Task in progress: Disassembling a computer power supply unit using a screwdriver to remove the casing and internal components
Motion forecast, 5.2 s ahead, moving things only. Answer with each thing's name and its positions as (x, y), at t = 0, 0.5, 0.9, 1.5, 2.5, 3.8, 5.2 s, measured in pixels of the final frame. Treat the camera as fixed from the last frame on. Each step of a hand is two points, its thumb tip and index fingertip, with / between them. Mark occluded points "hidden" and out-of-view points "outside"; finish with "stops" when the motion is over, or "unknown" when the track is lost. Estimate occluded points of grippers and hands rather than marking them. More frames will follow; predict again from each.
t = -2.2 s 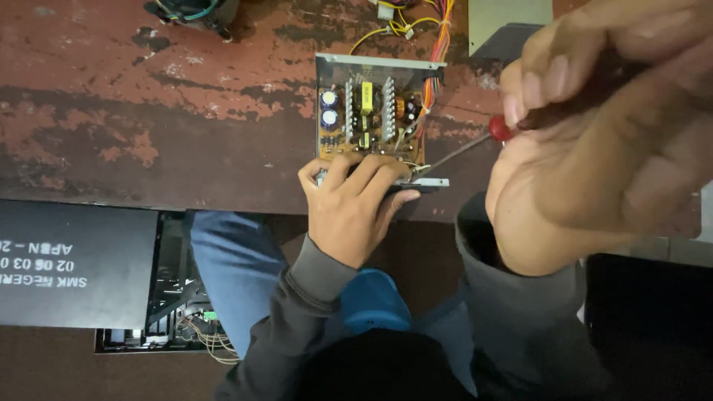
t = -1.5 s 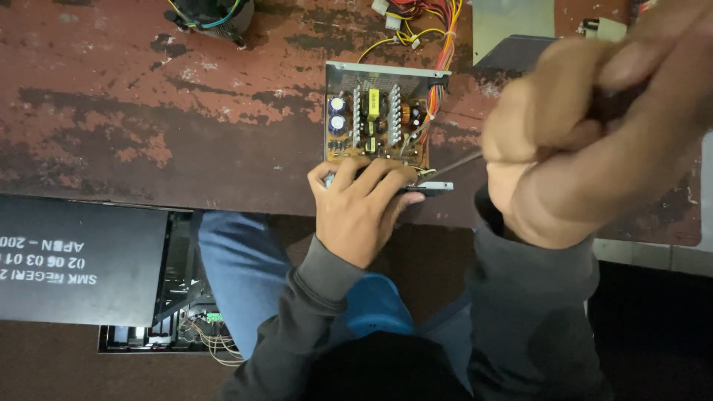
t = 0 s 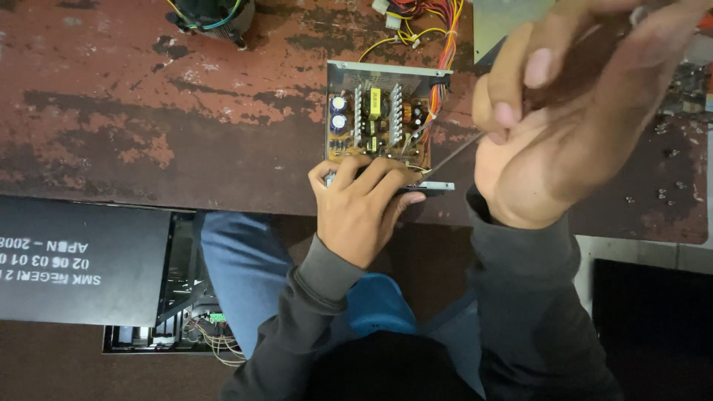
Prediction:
red-handled screwdriver: (515, 117) (522, 112) (526, 112) (532, 112) (514, 115) (515, 113) (543, 108)
left hand: (426, 190)/(407, 185) (426, 190)/(411, 183) (428, 190)/(415, 182) (430, 192)/(416, 182) (431, 190)/(418, 181) stops
right hand: (651, 50)/(578, 25) (652, 64)/(560, 21) (640, 59)/(577, 19) (683, 47)/(564, 55) (629, 63)/(532, 60) (612, 62)/(520, 77) (604, 59)/(600, 29)

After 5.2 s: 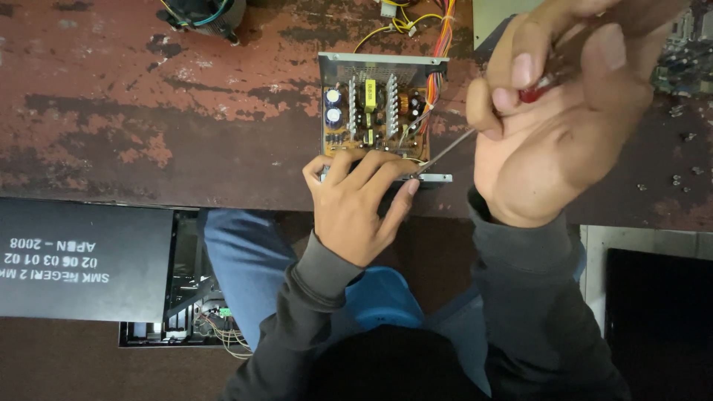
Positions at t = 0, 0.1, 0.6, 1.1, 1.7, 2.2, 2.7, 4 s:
open power supply unit: (379, 117) (379, 118) (377, 116) (376, 119) (365, 132) (375, 129) stops
red-handled screwdriver: (528, 96) (530, 96) (522, 96) (577, 179) (416, 265) (495, 281) (536, 294) (681, 189)
small metal screw: (414, 176) (414, 176) (412, 173) (405, 175) hidden hidden (509, 289) (647, 173)
left hand: (414, 178)/(413, 172) (415, 177)/(413, 173) (414, 175)/(414, 171) (406, 176)/(408, 169) (404, 174)/(407, 175) (497, 280)/(491, 284) (521, 278)/(529, 275) (488, 227)/(492, 223)
right hand: (591, 40)/(586, 7) (604, 47)/(582, 16) (611, 50)/outside (593, 141)/(600, 125) (408, 268)/(396, 274) (475, 283)/(462, 283) (504, 291)/(496, 293) (650, 178)/(656, 176)

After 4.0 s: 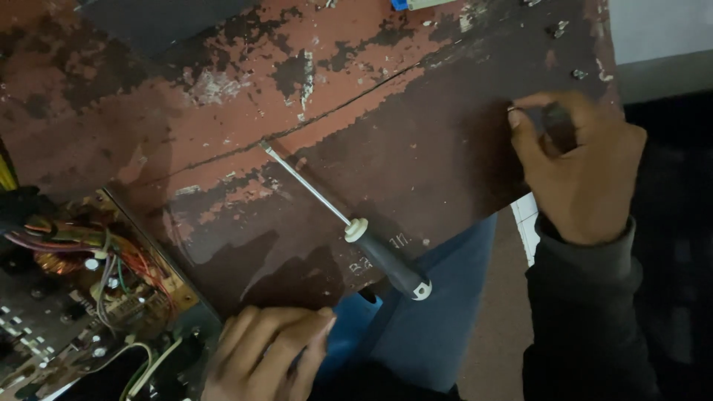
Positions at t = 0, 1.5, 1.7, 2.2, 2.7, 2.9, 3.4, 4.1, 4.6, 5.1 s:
open power supply unit: (72, 312) (72, 312) (72, 312) (72, 312) (72, 312) (18, 309) (22, 296) (58, 284) (60, 291) (44, 324)
red-handled screwdriver: (557, 123) outside outside outside outside outside outside outside outside outside
left hand: (326, 327)/(331, 313) outside outside outside outside outside outside (139, 364)/(78, 393) (94, 384)/(73, 382) unknown
right hand: (516, 116)/(523, 110) outside outside outside outside outside outside outside outside outside

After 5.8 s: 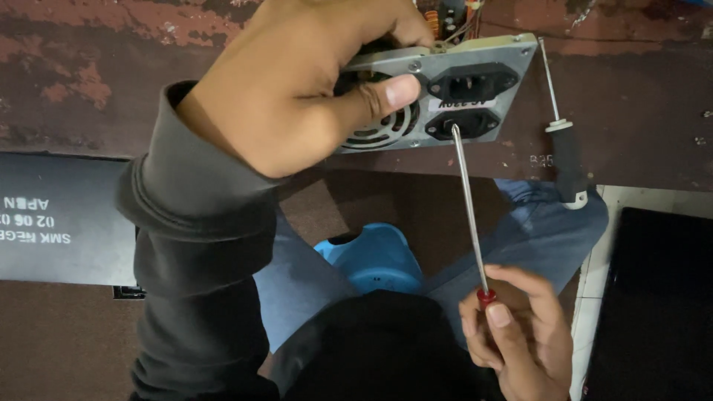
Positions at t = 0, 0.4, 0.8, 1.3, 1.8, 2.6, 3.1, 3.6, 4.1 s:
open power supply unit: (418, 72) (409, 68) (392, 72) (372, 114) (371, 149) (373, 121) (377, 127) (379, 125) (374, 119)
red-handled screwdriver: (486, 296) (492, 293) (508, 277) (482, 244) (460, 241) (459, 217) (465, 218) (466, 224) (456, 245)
left hand: (409, 82)/(411, 63) (394, 75)/(403, 37) (384, 130)/(391, 105) (395, 200)/(382, 179) (387, 162)/(381, 176) (401, 177)/(415, 183) (408, 198)/(410, 192) (396, 196)/(417, 197) (366, 185)/(413, 187)
right hand: (497, 309)/(487, 270) (501, 303)/(493, 266) (513, 287)/(501, 247) (464, 245)/(472, 243) (430, 245)/(432, 250) (435, 235)/(437, 224) (442, 220)/(432, 211) (443, 215)/(442, 200) (434, 229)/(434, 214)

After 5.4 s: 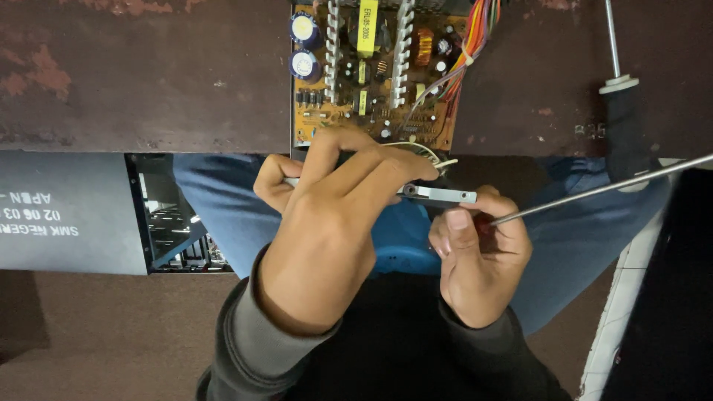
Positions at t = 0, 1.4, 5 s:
open power supply unit: (377, 91) (375, 90) (447, 73)
red-handled screwdriver: (490, 224) (493, 231) (566, 149)
left hand: (344, 184)/(430, 178) (350, 184)/(417, 191) (503, 10)/(470, 55)
right hand: (458, 214)/(462, 212) (462, 220)/(458, 211) (536, 137)/(528, 91)

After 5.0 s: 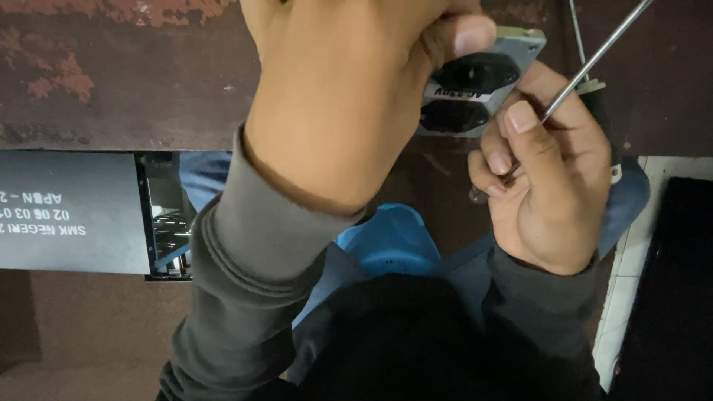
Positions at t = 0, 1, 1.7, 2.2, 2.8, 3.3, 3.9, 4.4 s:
open power supply unit: (435, 61) (397, 41) (392, 25) (392, 25) (393, 24) (395, 29) (402, 15) (393, 13)
red-handled screwdriver: (539, 125) (414, 246) (440, 233) (439, 234) (428, 245) (430, 299) (442, 254) (456, 285)
left hand: outside/(451, 38) (380, 134)/(362, 90) (379, 126)/(365, 74) (418, 119)/(412, 65) (419, 127)/(424, 79) (419, 120)/(426, 90) (423, 118)/(421, 99) (421, 117)/(418, 95)
right hand: (512, 113)/(505, 77) (419, 255)/(405, 240) (441, 243)/(440, 202) (441, 241)/(433, 200) (432, 251)/(407, 222) (453, 296)/(418, 296) (436, 270)/(435, 244) (466, 293)/(454, 322)

